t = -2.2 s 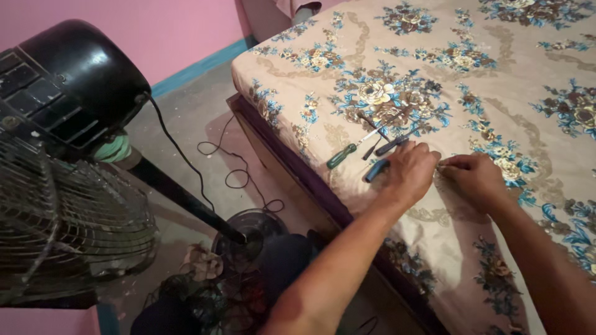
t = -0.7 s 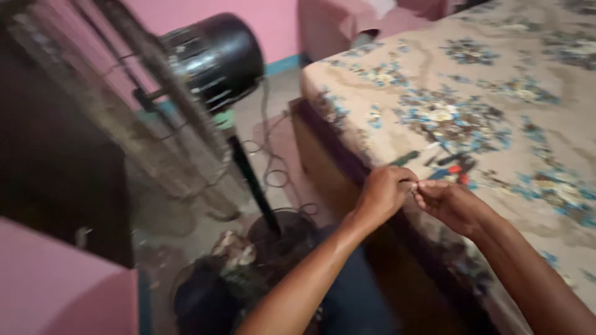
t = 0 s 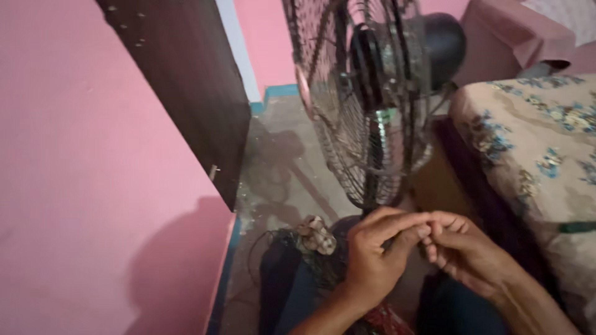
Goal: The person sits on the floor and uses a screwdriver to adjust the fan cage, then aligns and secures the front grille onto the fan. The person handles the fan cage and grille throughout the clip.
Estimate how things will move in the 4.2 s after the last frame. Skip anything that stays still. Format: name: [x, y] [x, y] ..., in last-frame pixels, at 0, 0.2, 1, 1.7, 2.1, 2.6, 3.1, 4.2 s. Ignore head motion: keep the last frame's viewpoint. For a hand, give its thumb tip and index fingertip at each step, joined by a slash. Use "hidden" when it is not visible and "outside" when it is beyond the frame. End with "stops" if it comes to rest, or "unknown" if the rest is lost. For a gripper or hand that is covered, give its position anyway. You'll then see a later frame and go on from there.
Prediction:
black pedestal fan with wire cage: [382, 79] [382, 79] [385, 81] [386, 92] [389, 93] [398, 84] [412, 62] [418, 85]
small metal screw: [428, 223] [392, 218] [357, 179] hidden hidden hidden hidden hidden
left hand: [422, 227]/[424, 213] [383, 218]/[381, 213] [352, 176]/[356, 174] [358, 168]/[362, 164] [365, 170]/[368, 164] [394, 172]/[398, 168] [411, 168]/[413, 167] [377, 182]/[376, 178]
right hand: [436, 223]/[425, 229] [404, 217]/[395, 222] [365, 195]/[430, 162] [366, 184]/[436, 146] [376, 183]/[430, 152] [407, 182]/[455, 138] [481, 174]/[500, 120] [470, 197]/[490, 186]

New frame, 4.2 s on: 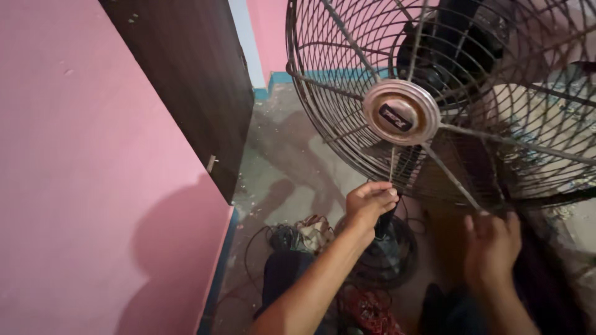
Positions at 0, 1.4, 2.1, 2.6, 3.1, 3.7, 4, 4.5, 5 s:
black pedestal fan with wire cage: [438, 88] [439, 96] [437, 99] [413, 89] [421, 92] [415, 89] [423, 87] [456, 95] [454, 97]
left hand: [392, 192]/[390, 187] [360, 176]/[362, 164] [355, 201]/[353, 194] [354, 204]/[350, 200] [351, 209]/[349, 206] [315, 182]/[316, 180] [335, 200]/[333, 200] [395, 215]/[394, 210] [381, 209]/[378, 204]
right hand: [492, 214]/[512, 202] [479, 213]/[463, 200] [512, 194]/[468, 171] [457, 159]/[426, 148] [417, 188]/[391, 182] [407, 177]/[399, 177] [439, 172]/[404, 176] [459, 158]/[437, 162] [446, 189]/[433, 183]

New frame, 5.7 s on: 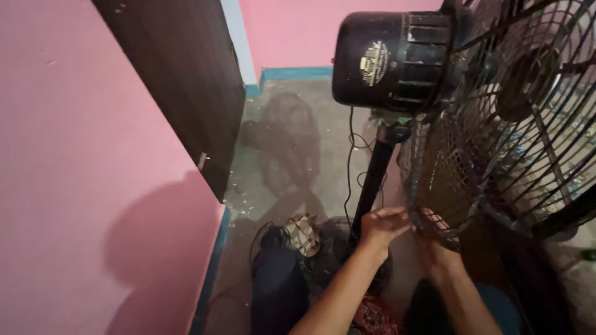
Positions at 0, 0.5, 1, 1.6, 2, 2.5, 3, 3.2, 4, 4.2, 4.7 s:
black pedestal fan with wire cage: [466, 93] [464, 102] [462, 102] [464, 107] [465, 108] [457, 109] [459, 113] [457, 115] [454, 115] stops
right hand: [428, 215]/[423, 211] [421, 237]/[411, 221] [428, 214]/[416, 215] [423, 218]/[417, 211] [430, 218]/[422, 214] [432, 222]/[424, 214] [426, 219]/[420, 213] [427, 226]/[422, 220] [427, 227]/[421, 214] [419, 235]/[422, 221] [433, 236]/[427, 218]

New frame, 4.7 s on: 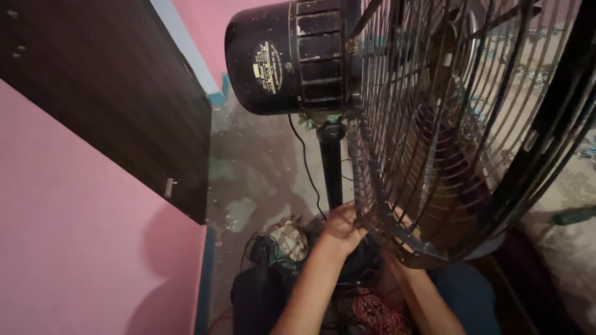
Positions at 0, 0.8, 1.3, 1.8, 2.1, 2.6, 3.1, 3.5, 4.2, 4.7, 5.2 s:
black pedestal fan with wire cage: [391, 93] [404, 87] [404, 83] [398, 79] [397, 79] [403, 84] [416, 80] [415, 80] [412, 78] [412, 78] [418, 79]
left hand: [358, 202]/[367, 200] [361, 203]/[368, 199] [367, 209]/[366, 200] [360, 204]/[363, 202] [359, 211]/[364, 205] [361, 208]/[365, 207] [365, 204]/[370, 198] [361, 201]/[370, 200] [367, 208]/[373, 205] stops
right hand: [398, 228]/[391, 209] [393, 207]/[387, 203] [394, 204]/[384, 198] [385, 214]/[373, 208] [387, 214]/[382, 213] [382, 210]/[371, 208] [405, 228]/[397, 224] [389, 202]/[382, 199] [388, 204]/[380, 199] [391, 203]/[383, 198] [404, 211]/[391, 203]

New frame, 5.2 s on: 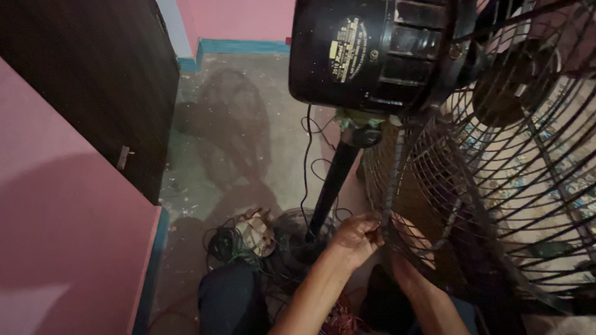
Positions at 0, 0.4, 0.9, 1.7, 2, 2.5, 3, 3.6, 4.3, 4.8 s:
left hand: [375, 220]/[379, 216] [374, 219]/[375, 217] [375, 218]/[377, 211] [370, 211]/[377, 211] [374, 215]/[377, 213] [375, 209]/[378, 209] [376, 213]/[375, 211] [368, 208]/[372, 208] [378, 210]/[376, 208] [377, 210]/[373, 206]
right hand: [407, 229]/[394, 219] [393, 231]/[388, 220] [408, 229]/[398, 217] [408, 227]/[393, 215] [394, 231]/[387, 220] [426, 225]/[411, 214] [420, 225]/[406, 215] [424, 216]/[407, 209] [419, 212]/[403, 206] [422, 216]/[406, 210]

